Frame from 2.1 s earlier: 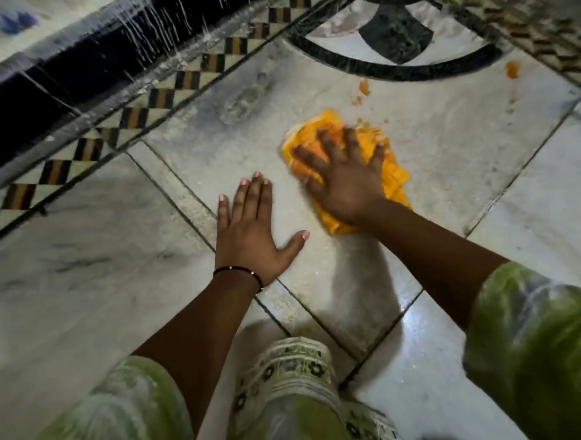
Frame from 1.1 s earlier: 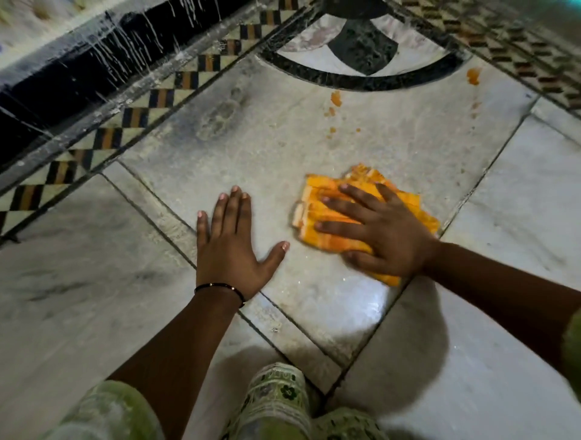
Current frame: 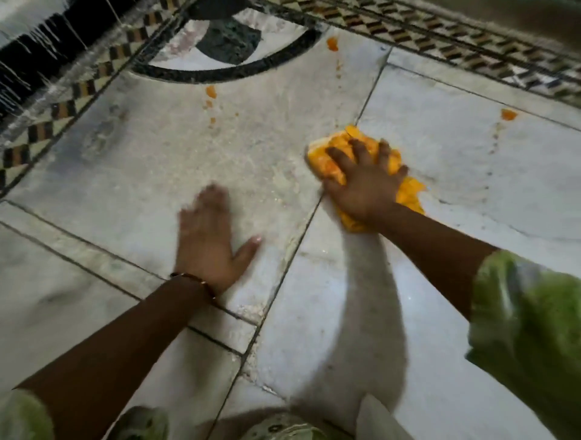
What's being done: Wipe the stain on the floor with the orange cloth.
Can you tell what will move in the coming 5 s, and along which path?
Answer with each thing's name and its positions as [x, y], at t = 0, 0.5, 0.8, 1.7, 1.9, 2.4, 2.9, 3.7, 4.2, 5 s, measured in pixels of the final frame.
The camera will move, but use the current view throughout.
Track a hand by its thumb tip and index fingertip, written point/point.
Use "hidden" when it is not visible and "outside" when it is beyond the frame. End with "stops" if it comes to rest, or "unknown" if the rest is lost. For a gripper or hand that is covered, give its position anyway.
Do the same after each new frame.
orange cloth: [363, 177] [427, 200] [507, 249] [528, 242] [476, 204] [466, 215] [470, 241] outside outside outside
left hand: [257, 234]/[218, 190] [373, 269]/[350, 204] [412, 271]/[391, 204] [413, 269]/[390, 208] [412, 270]/[389, 209] [414, 269]/[390, 210] [411, 271]/[389, 210] [559, 341]/[553, 267] outside outside
right hand: [324, 180]/[332, 147] [389, 203]/[396, 168] [469, 251]/[472, 213] [489, 229]/[499, 200] [440, 197]/[447, 170] [433, 222]/[438, 187] [438, 256]/[439, 220] outside outside outside

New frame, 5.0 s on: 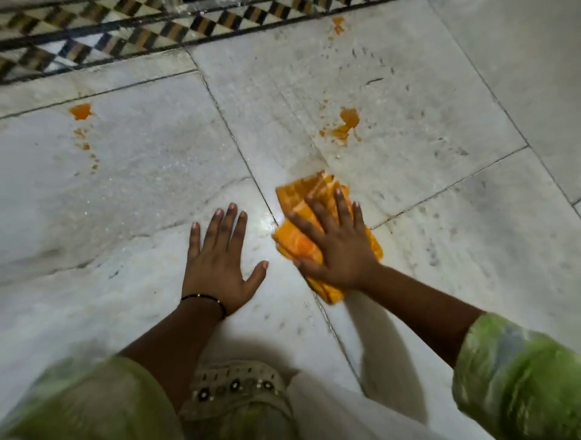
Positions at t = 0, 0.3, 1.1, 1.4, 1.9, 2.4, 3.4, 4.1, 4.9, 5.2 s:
orange cloth: [325, 234] [376, 245] [311, 189] [354, 164] [368, 143] [362, 127] [345, 124] [326, 141] [330, 56] [342, 42]
left hand: [261, 260]/[239, 213] [262, 260]/[240, 214] [262, 261]/[241, 217] [285, 220]/[261, 176] [285, 185]/[265, 146] [285, 186]/[264, 149] [248, 188]/[240, 157] [266, 124]/[251, 92] [263, 125]/[247, 94] [263, 127]/[247, 96]
right hand: [297, 260]/[295, 211] [344, 252]/[352, 208] [278, 204]/[274, 168] [317, 162]/[325, 130] [335, 144]/[339, 112] [331, 132]/[331, 100] [315, 132]/[314, 102] [310, 166]/[295, 134] [300, 49]/[306, 27] [311, 28]/[328, 13]

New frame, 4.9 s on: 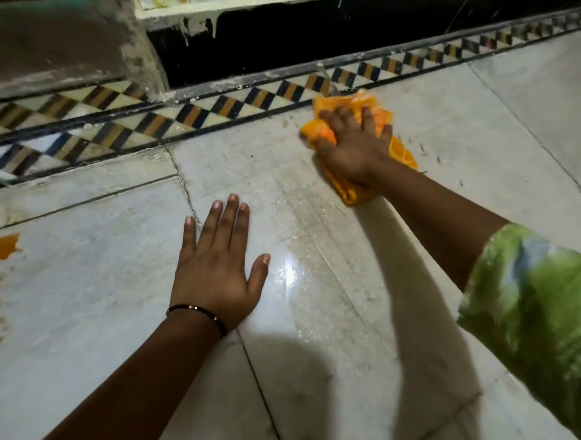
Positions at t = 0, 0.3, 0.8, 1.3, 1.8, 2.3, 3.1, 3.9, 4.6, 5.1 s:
orange cloth: [356, 145] [371, 126] [357, 146] [361, 143] [337, 141] [367, 146] [280, 226] [186, 231] [59, 401] [53, 354]
left hand: [262, 252]/[242, 204] [262, 253]/[241, 206] [264, 252]/[241, 205] [293, 212]/[266, 168] [307, 184]/[287, 138] [307, 187]/[284, 139] [186, 290]/[164, 235] outside outside outside
right hand: [316, 138]/[324, 109] [330, 111]/[351, 90] [319, 146]/[327, 113] [323, 141]/[329, 108] [304, 149]/[297, 112] [336, 148]/[331, 112] [251, 254]/[224, 213] [120, 239]/[129, 190] outside outside/[7, 291]

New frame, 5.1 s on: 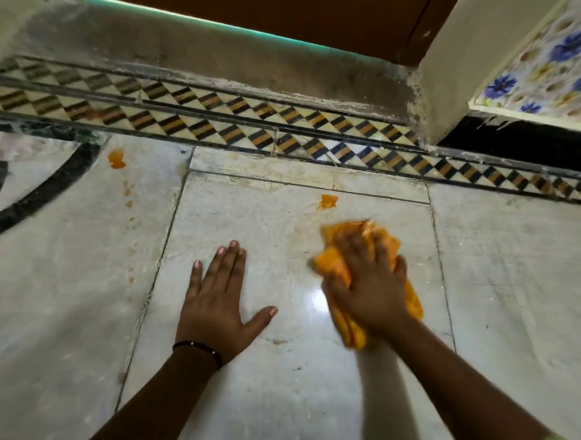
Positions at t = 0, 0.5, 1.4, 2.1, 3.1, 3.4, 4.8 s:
orange cloth: [365, 279] [371, 243] [358, 237] [319, 227] [210, 272] [212, 270] [170, 220]
left hand: [272, 304]/[240, 252] [272, 303]/[239, 250] [271, 304]/[239, 251] [270, 304]/[238, 252] [103, 345]/[40, 311] [103, 342]/[41, 310] [114, 323]/[58, 292]
right hand: [329, 274]/[339, 230] [338, 229]/[356, 195] [327, 236]/[332, 199] [283, 228]/[288, 191] [161, 298]/[156, 249] [176, 301]/[160, 253] [118, 241]/[119, 193]

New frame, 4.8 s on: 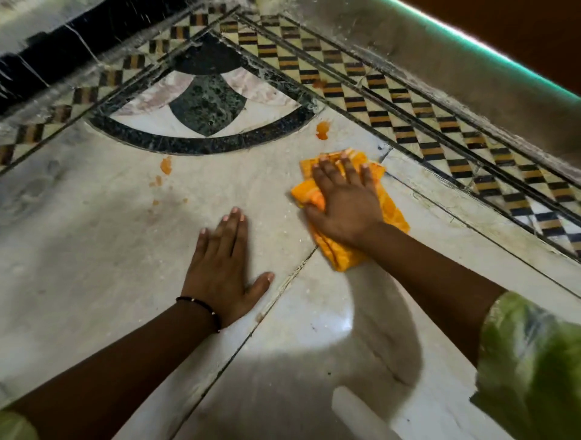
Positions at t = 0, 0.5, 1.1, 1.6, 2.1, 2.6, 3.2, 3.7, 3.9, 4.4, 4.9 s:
orange cloth: [348, 207] [340, 198] [368, 185] [360, 148] [353, 146] [330, 155] [282, 177] [284, 192] [263, 170] [234, 248] [170, 244]
left hand: [270, 270]/[241, 219] [284, 252]/[256, 209] [284, 253]/[256, 205] [284, 252]/[256, 205] [284, 251]/[256, 202] [283, 251]/[255, 201] [178, 283]/[142, 235] [173, 283]/[136, 235] [176, 284]/[136, 235] [157, 276]/[116, 235] [108, 282]/[95, 243]
right hand: [304, 204]/[315, 163] [297, 207]/[294, 167] [331, 191]/[332, 152] [317, 144]/[332, 111] [309, 137]/[324, 110] [283, 150]/[292, 119] [235, 180]/[242, 145] [246, 207]/[243, 164] [210, 160]/[233, 130] [206, 263]/[226, 216] [164, 243]/[151, 222]

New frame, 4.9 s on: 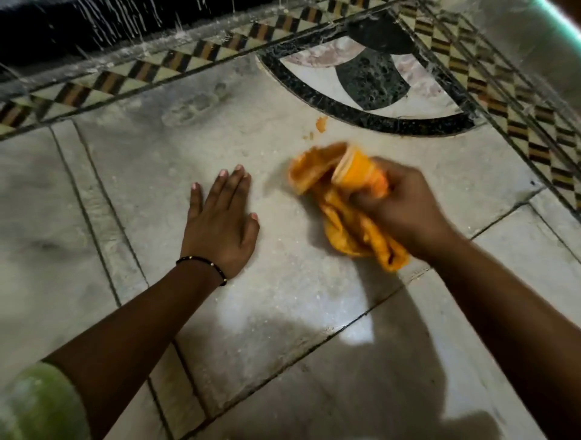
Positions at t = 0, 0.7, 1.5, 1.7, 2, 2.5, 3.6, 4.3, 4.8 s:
orange cloth: [347, 200] [347, 139] [370, 173] [339, 129] [366, 165] [393, 177] [375, 153] [361, 198] [330, 162]
left hand: [252, 212]/[244, 173] [253, 216]/[239, 175] [255, 220]/[241, 177] [255, 220]/[240, 177] [256, 219]/[242, 175] [210, 237]/[179, 196] [199, 246]/[154, 200] [298, 263]/[275, 211] [299, 265]/[277, 212]
right hand: [343, 196]/[338, 172] [302, 138]/[305, 110] [334, 194]/[326, 159] [292, 129]/[299, 100] [327, 171]/[326, 139] [352, 172]/[364, 142] [334, 136]/[346, 115] [324, 215]/[321, 173] [288, 175]/[292, 139]

